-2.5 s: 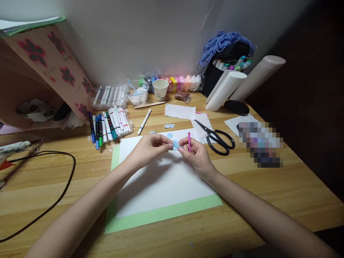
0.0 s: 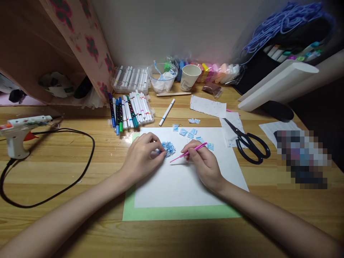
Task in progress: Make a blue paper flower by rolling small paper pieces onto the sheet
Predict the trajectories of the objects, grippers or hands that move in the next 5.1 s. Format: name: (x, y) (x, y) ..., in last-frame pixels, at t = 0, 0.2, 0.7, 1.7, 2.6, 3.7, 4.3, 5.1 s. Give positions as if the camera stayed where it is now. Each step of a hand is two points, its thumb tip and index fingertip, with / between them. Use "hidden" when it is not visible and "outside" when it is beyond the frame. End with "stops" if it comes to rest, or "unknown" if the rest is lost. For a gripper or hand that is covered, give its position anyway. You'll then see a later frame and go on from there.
pink craft stick tool: (188, 153) (187, 151) (185, 159) (181, 153) (178, 142) (172, 138) (176, 136) (231, 138)
left hand: (163, 151)/(165, 153) (163, 150)/(165, 151) (164, 149)/(164, 150) (149, 144)/(154, 134) (150, 143)/(155, 130) stops
right hand: (190, 148)/(182, 153) (188, 149)/(181, 152) (182, 160)/(174, 159) (175, 153)/(172, 154) (170, 142)/(177, 148) (166, 139)/(171, 145) (171, 136)/(176, 142) (235, 130)/(227, 137)

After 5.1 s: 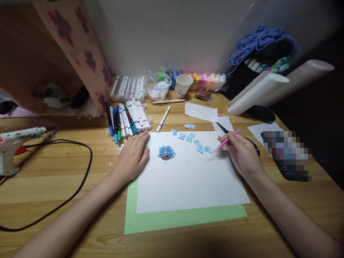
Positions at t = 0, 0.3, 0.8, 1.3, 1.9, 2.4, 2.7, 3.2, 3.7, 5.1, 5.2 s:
pink craft stick tool: (225, 141) (220, 148) (225, 145) (223, 146) (233, 148) (236, 144) (237, 144) (240, 144) (241, 148) (232, 144) (232, 144)
small blue paper piece: (182, 136) (182, 136) (187, 135) (187, 136) (194, 137) (192, 136) (193, 136) (226, 148) (227, 147) (216, 144) (212, 148)
left hand: (148, 148)/(152, 136) (147, 148)/(149, 136) (188, 140)/(185, 136) (189, 140)/(186, 138) (194, 139)/(191, 140) (192, 136)/(189, 134) (192, 136)/(190, 134) (227, 148)/(221, 148) (227, 148)/(221, 149) (218, 146)/(208, 140) (214, 152)/(207, 145)
right hand: (228, 133)/(221, 140) (223, 139)/(218, 148) (231, 137)/(222, 144) (228, 137)/(219, 144) (236, 138)/(230, 150) (234, 138)/(225, 148) (236, 138)/(226, 148) (226, 146)/(221, 143) (226, 149)/(227, 148) (219, 148)/(222, 148) (221, 146)/(221, 145)

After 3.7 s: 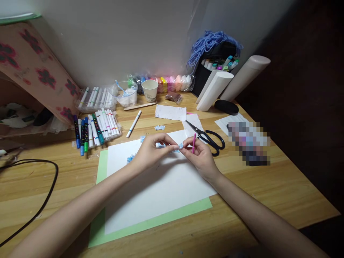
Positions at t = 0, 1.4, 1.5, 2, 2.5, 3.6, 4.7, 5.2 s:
pink craft stick tool: (193, 145) (192, 142) (193, 141) (174, 165) (151, 174) (154, 163) (153, 168) (155, 172)
small blue paper piece: (181, 146) (170, 145) (168, 149) (162, 179) (141, 188) (138, 173) (140, 167) (141, 170)
left hand: (180, 147)/(177, 148) (172, 147)/(166, 141) (170, 152)/(165, 146) (160, 182)/(161, 176) (140, 191)/(139, 181) (134, 176)/(136, 173) (137, 170)/(139, 167) (137, 168)/(139, 164)
right hand: (180, 148)/(184, 147) (181, 147)/(185, 147) (183, 145)/(185, 143) (163, 175)/(166, 175) (139, 188)/(144, 188) (148, 163)/(148, 169) (149, 168)/(145, 171) (151, 171)/(146, 175)

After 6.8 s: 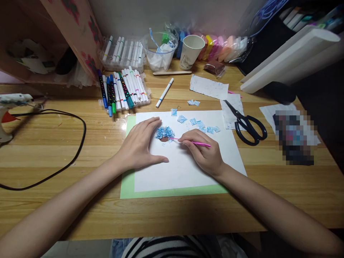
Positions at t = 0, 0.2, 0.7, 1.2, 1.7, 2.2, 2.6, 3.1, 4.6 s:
pink craft stick tool: (190, 142) (191, 138) (188, 142) (187, 131) (190, 141) (227, 120) (209, 118) (219, 115) (227, 121)
small blue paper piece: (193, 122) (193, 122) (193, 122) (193, 122) (193, 122) (193, 122) (194, 119) (195, 120) (204, 123)
left hand: (167, 162)/(165, 123) (168, 162)/(165, 123) (168, 162)/(164, 123) (168, 162)/(164, 123) (167, 162)/(164, 123) (167, 161)/(163, 122) (166, 160)/(161, 120) (166, 155)/(162, 124) (201, 127)/(199, 131)
right hand: (186, 141)/(180, 143) (187, 136)/(181, 138) (182, 143)/(175, 143) (179, 132)/(177, 136) (185, 142)/(181, 144) (216, 119)/(206, 116) (196, 125)/(201, 127) (200, 120)/(210, 124) (207, 127)/(217, 129)

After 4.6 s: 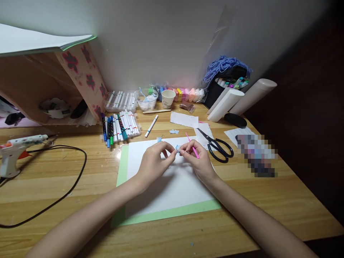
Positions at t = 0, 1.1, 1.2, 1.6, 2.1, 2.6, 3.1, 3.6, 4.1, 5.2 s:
pink craft stick tool: (192, 146) (193, 144) (193, 143) (192, 143) (194, 144) (192, 143) (195, 144) (193, 143) (192, 146) (170, 167)
small blue paper piece: (177, 148) (178, 148) (178, 148) (180, 150) (180, 150) (181, 151) (181, 153) (155, 150) (151, 170) (152, 164)
left hand: (175, 152)/(175, 154) (176, 148)/(176, 152) (176, 149)/(177, 151) (181, 152)/(179, 152) (182, 153)/(177, 150) (179, 149)/(179, 153) (181, 151)/(180, 154) (156, 148)/(153, 151) (150, 170)/(151, 171) (150, 164)/(151, 164)
right hand: (180, 151)/(189, 152) (180, 151)/(187, 149) (180, 150)/(187, 149) (179, 152)/(182, 149) (180, 151)/(183, 151) (185, 148)/(181, 146) (181, 154)/(182, 152) (182, 149)/(182, 150) (190, 150)/(181, 141) (173, 167)/(166, 174)

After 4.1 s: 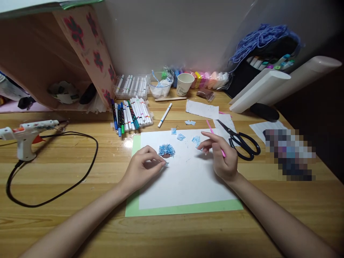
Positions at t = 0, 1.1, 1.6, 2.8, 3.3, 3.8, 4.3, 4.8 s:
pink craft stick tool: (216, 139) (188, 161) (185, 160) (182, 157) (174, 149) (173, 146) (179, 146) (184, 146)
small blue paper piece: (166, 163) (167, 156) (167, 155) (166, 153) (167, 152) (167, 152) hidden hidden
left hand: (165, 162)/(165, 164) (164, 157)/(165, 156) (165, 153)/(166, 152) (154, 150)/(162, 145) stops
right hand: (213, 143)/(203, 133) (192, 162)/(184, 168) (187, 161)/(181, 164) (183, 158)/(176, 159) (167, 149)/(169, 156) (165, 147)/(169, 154) (177, 145)/(173, 152) (185, 143)/(177, 149)

